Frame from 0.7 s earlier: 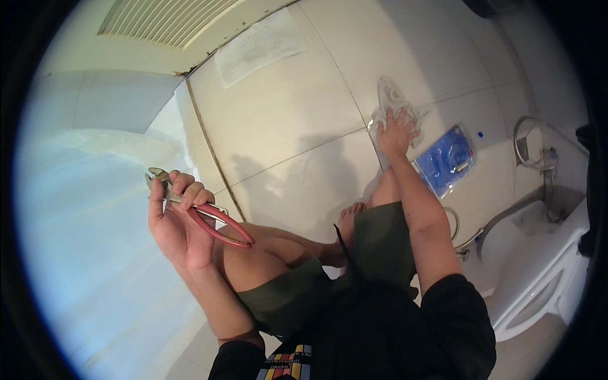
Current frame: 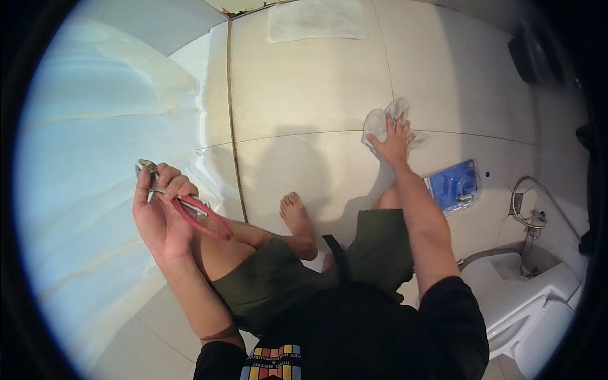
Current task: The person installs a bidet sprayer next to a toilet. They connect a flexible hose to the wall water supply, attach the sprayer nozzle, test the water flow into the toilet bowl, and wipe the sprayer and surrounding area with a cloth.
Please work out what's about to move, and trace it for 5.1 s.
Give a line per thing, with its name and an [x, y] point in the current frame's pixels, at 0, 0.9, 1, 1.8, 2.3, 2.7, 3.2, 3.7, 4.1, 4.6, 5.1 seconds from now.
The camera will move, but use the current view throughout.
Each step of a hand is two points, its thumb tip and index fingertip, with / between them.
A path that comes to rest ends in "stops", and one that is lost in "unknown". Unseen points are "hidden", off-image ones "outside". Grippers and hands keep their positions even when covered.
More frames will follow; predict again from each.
red-handled pliers and metal wrench: [181, 200] [159, 216] [159, 218] [150, 223] [150, 187] [163, 148] [157, 144] [159, 142] [163, 139] [180, 153] [200, 117]
crumpled grey-white cloth: [388, 126] [319, 131] [308, 132] [287, 143] [259, 115] [278, 106] [235, 114] [238, 130] [238, 135] [251, 154] [262, 150]
left hand: [141, 172]/[153, 172] [132, 195]/[141, 191] [133, 198]/[142, 193] [123, 206]/[131, 200] [125, 167]/[137, 161] [140, 136]/[152, 129] [137, 120]/[149, 119] [138, 117]/[150, 114] [140, 107]/[152, 110] [150, 114]/[161, 120] [186, 68]/[198, 79]
right hand: [377, 132]/[393, 115] [350, 128]/[358, 120] [343, 127]/[353, 122] [305, 163]/[307, 151] [270, 144]/[269, 119] [280, 139]/[271, 124] [225, 145]/[223, 124] [233, 161]/[227, 139] [238, 156]/[238, 151] [253, 183]/[237, 164] [267, 174]/[255, 149]

